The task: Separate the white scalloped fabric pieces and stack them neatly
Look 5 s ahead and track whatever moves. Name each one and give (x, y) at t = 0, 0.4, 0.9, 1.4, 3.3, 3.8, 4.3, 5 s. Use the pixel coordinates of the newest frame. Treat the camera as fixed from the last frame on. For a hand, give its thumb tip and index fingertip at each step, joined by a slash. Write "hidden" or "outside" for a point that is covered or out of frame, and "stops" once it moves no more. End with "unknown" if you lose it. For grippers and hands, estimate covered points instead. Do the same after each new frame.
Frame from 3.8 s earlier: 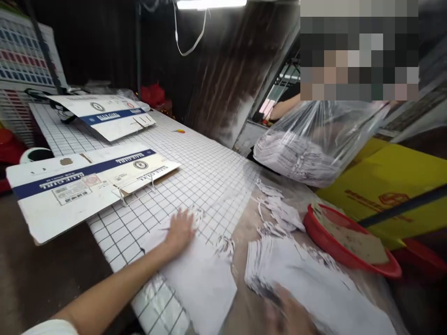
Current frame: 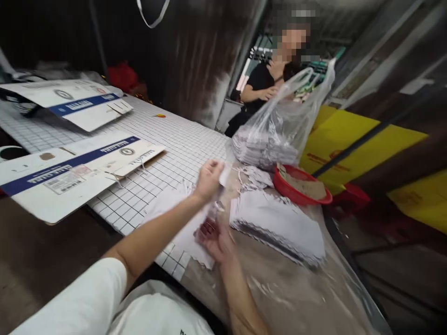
white scalloped fabric piece: (215, 203) (182, 200) (181, 210) (183, 225) (304, 201) (315, 228) (300, 231) (299, 226)
left hand: (219, 161)/(214, 169) (159, 176)/(158, 180) (162, 199)/(152, 196) (162, 224)/(154, 225) (261, 178)/(260, 180) (277, 206)/(255, 207) (257, 201)/(250, 202) (276, 221)/(281, 211)
right hand: (216, 216)/(208, 223) (196, 219)/(197, 225) (214, 228)/(214, 233) (220, 244)/(218, 252) unknown

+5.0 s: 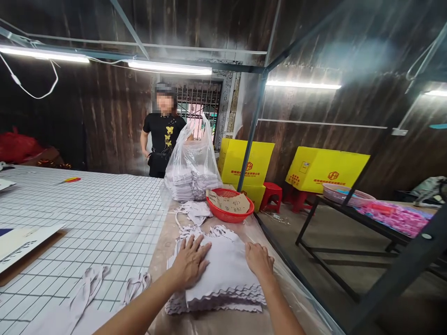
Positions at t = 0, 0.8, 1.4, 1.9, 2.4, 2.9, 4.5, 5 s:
white scalloped fabric piece: (220, 265) (220, 265) (202, 260) (209, 259) (213, 259) (211, 263) stops
white scalloped fabric piece: (94, 316) (94, 316) (94, 316) (94, 316) (94, 316) (94, 316) outside (153, 230)
left hand: (207, 260)/(210, 243) (203, 251)/(203, 236) (181, 238)/(179, 238) (186, 257)/(182, 253) (185, 240)/(180, 242) (206, 259)/(208, 242) outside (109, 206)/(113, 202)
right hand: (247, 243)/(245, 247) (214, 241)/(214, 238) (202, 243)/(204, 235) (193, 274)/(195, 254) (188, 243)/(186, 243) (227, 242)/(225, 234) outside (203, 207)/(211, 208)

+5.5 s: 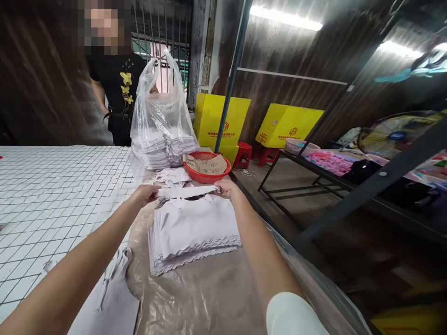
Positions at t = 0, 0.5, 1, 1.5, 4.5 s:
white scalloped fabric piece: (187, 193) (197, 206) (197, 220) (198, 221) (183, 214)
thick stack of white scalloped fabric: (196, 235) (196, 235) (196, 235) (196, 235) (186, 226)
left hand: (163, 189)/(161, 186) (164, 217)/(161, 207) (159, 229)/(158, 219) (184, 210)/(183, 199) (158, 231)/(162, 231)
right hand: (211, 174)/(210, 178) (228, 198)/(234, 197) (233, 207)/(231, 202) (217, 204)/(215, 198) (168, 244)/(164, 223)

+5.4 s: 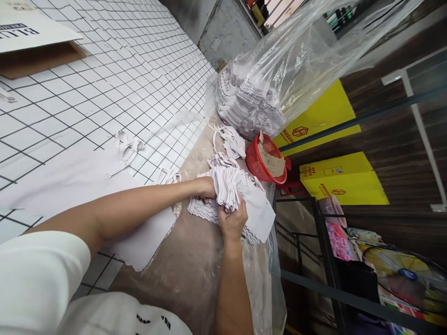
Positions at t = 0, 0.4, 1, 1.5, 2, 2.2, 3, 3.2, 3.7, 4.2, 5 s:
thin bunch of white scalloped fabric: (112, 191) (112, 191) (112, 191) (112, 191) (112, 191) (115, 207) (117, 209) (118, 208) (116, 204) (95, 219) (66, 251)
thick stack of white scalloped fabric: (234, 202) (238, 201) (240, 210) (238, 215) stops
right hand: (223, 200)/(233, 188) (231, 205)/(240, 195) (227, 216)/(239, 195) (264, 194)/(255, 186) (181, 238)/(179, 244) (147, 232)/(157, 238) (148, 235)/(160, 240) (148, 235)/(158, 240) (152, 235)/(164, 227) (150, 240)/(153, 240) (179, 240)/(186, 242)

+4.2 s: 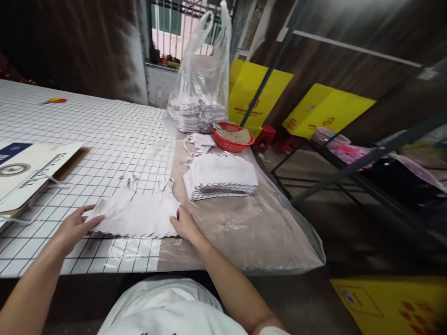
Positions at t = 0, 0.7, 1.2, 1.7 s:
thin bunch of white scalloped fabric: (136, 214) (129, 207) (206, 107) (230, 134)
left hand: (110, 214)/(100, 207) (82, 200)/(82, 195) (176, 82)/(173, 83) (211, 119)/(212, 117)
right hand: (173, 218)/(175, 217) (178, 194)/(184, 195) (245, 105)/(244, 105) (253, 129)/(252, 130)

